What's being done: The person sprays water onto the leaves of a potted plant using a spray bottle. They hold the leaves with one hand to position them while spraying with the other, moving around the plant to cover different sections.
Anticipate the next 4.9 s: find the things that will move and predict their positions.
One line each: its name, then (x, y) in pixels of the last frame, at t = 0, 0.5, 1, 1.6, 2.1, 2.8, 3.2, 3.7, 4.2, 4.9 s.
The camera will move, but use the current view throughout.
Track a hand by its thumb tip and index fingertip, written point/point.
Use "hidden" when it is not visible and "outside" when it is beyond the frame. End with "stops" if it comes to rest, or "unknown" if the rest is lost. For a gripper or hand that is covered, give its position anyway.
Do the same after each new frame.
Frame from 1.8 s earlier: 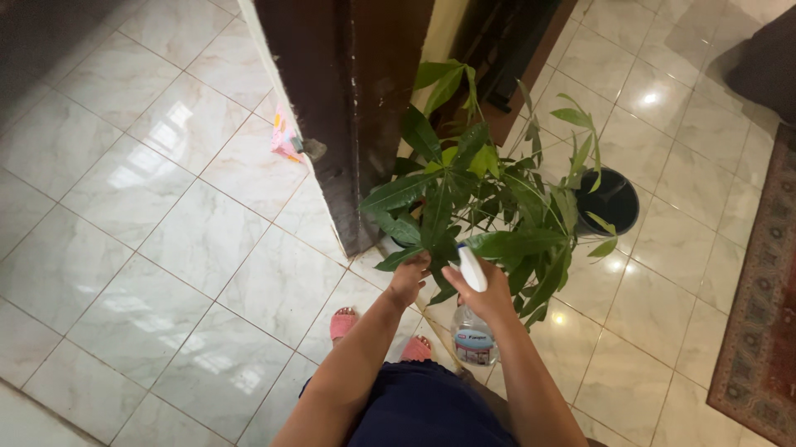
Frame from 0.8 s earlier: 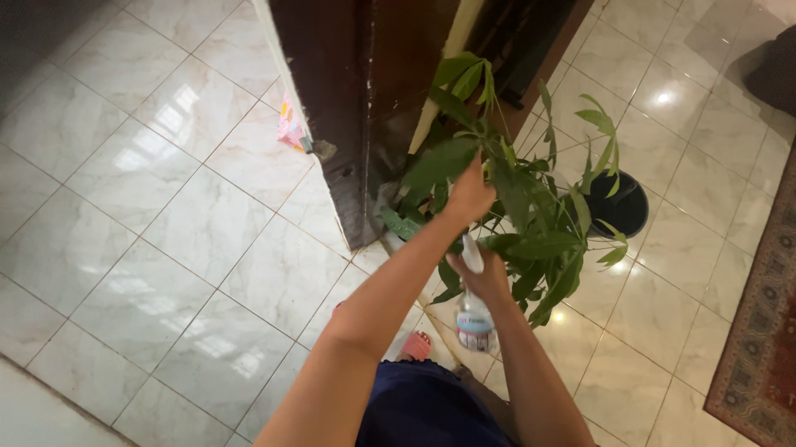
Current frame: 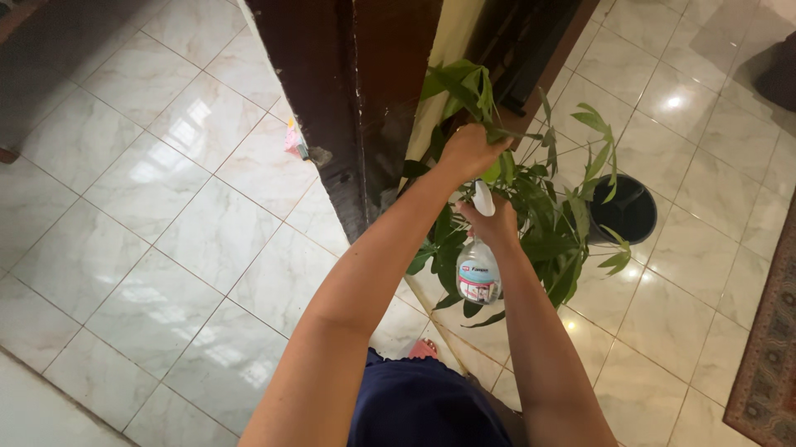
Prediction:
clear spray bottle with white trigger head: (479, 255) (470, 253) (463, 246) (461, 247) (465, 258) (463, 252) (470, 247) (469, 244) (458, 240) (463, 226)
left hand: (511, 141)/(484, 152) (503, 140)/(471, 157) (496, 142)/(470, 155) (496, 143)/(459, 166) (494, 144)/(463, 163) (492, 145)/(463, 161) (497, 147)/(469, 160) (500, 149)/(463, 166) (496, 149)/(475, 144) (499, 136)/(477, 137)
right hand: (460, 205)/(472, 203) (443, 207)/(454, 206) (437, 201)/(445, 197) (434, 200)/(442, 192) (436, 220)/(447, 215) (457, 203)/(465, 203) (465, 193)/(476, 195) (442, 199)/(454, 183) (419, 191)/(432, 172) (438, 163)/(449, 162)

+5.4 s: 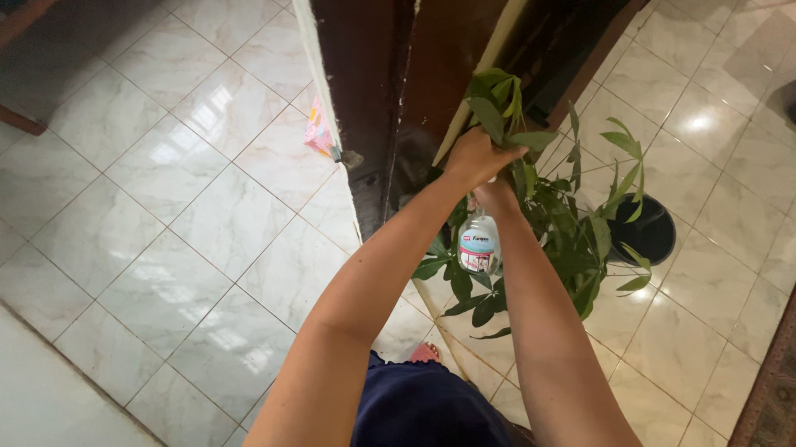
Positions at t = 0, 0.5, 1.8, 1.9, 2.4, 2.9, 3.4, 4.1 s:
clear spray bottle with white trigger head: (479, 232) (485, 235) (490, 266) (490, 272) (487, 276) (486, 281) (494, 265) (493, 269)
left hand: (526, 152)/(507, 145) (532, 148)/(501, 131) (508, 155)/(498, 136) (512, 152)/(505, 140) (513, 155)/(507, 146) (511, 158)/(504, 148) stops
right hand: (461, 165)/(467, 169) (466, 167)/(469, 162) (479, 218)/(492, 213) (478, 221)/(486, 219) (460, 234)/(471, 234) (461, 236)/(471, 234) (485, 213)/(493, 215) (481, 218)/(490, 219)

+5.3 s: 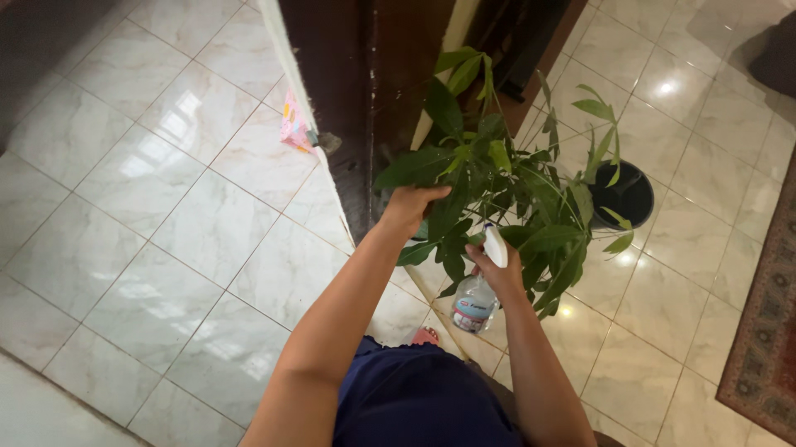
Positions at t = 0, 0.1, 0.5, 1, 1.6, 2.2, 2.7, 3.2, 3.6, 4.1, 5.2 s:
clear spray bottle with white trigger head: (478, 289) (477, 288) (492, 294) (498, 295) (497, 292) (498, 299) (500, 312) (504, 317) (502, 333) (477, 324) (443, 318)
left hand: (447, 190)/(441, 170) (445, 198)/(439, 179) (437, 218)/(435, 200) (428, 259)/(427, 247) (451, 254)/(441, 235) (442, 256)/(426, 228) (456, 256)/(449, 255) (492, 240)/(489, 232) (505, 177)/(501, 178) (509, 173)/(510, 174) (506, 175)/(508, 176)
right hand: (470, 248)/(479, 247) (478, 247)/(487, 247) (501, 243)/(508, 249) (507, 246)/(515, 254) (505, 237)/(510, 247) (509, 240)/(513, 250) (502, 253)/(503, 261) (503, 266)/(508, 270) (481, 289)/(491, 288) (444, 286)/(460, 285) (412, 273)/(423, 259)

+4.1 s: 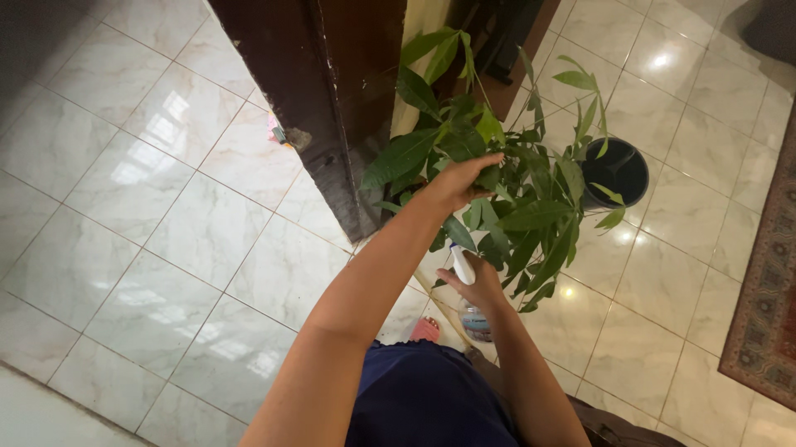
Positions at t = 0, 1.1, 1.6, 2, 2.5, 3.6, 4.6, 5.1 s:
clear spray bottle with white trigger head: (474, 310) (440, 306) (451, 307) (459, 306) (452, 307) (457, 315) (447, 297) (445, 295)
right hand: (439, 274)/(455, 272) (406, 263)/(417, 247) (418, 260)/(435, 250) (432, 263)/(448, 253) (425, 263)/(438, 257) (433, 273)/(447, 269) (438, 252)/(446, 259) (443, 246)/(449, 255)

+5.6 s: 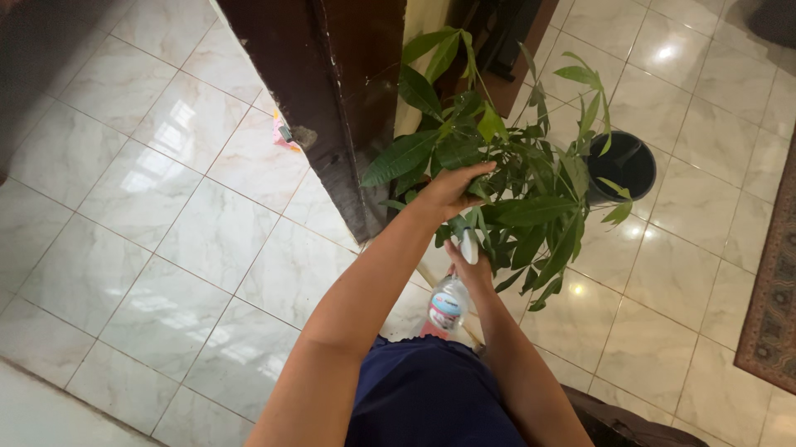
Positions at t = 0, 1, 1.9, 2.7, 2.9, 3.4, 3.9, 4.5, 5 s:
clear spray bottle with white trigger head: (450, 293) (443, 290) (451, 287) (448, 291) (456, 308) (496, 323) (487, 324) (478, 315) (480, 286)
left hand: (493, 166)/(495, 162) (495, 171)/(495, 162) (495, 172)/(496, 167) (491, 172)/(491, 167) (476, 192)/(476, 186) (415, 248)/(404, 233) (408, 263)/(383, 227) (419, 283)/(403, 250) (426, 290)/(411, 259)
right hand: (446, 245)/(452, 254) (435, 239)/(444, 244) (446, 233)/(450, 240) (436, 250)/(448, 248) (435, 284)/(444, 272) (482, 292)/(494, 287) (471, 291)/(484, 287) (465, 276)/(476, 277) (486, 234)/(491, 241)

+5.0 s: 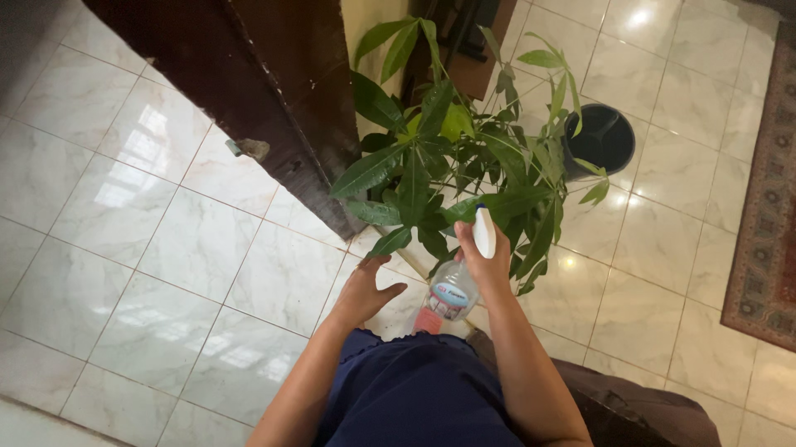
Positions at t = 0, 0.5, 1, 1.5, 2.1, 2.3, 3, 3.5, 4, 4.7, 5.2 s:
right hand: (460, 224)/(466, 231) (471, 217)/(474, 225) (479, 207)/(480, 215) (482, 206)/(480, 214) (456, 224)/(461, 227) (469, 222)/(470, 223) (481, 225)/(483, 231) (470, 231)/(472, 243) (469, 228)/(470, 239) (468, 217)/(470, 227) (467, 214)/(470, 224)

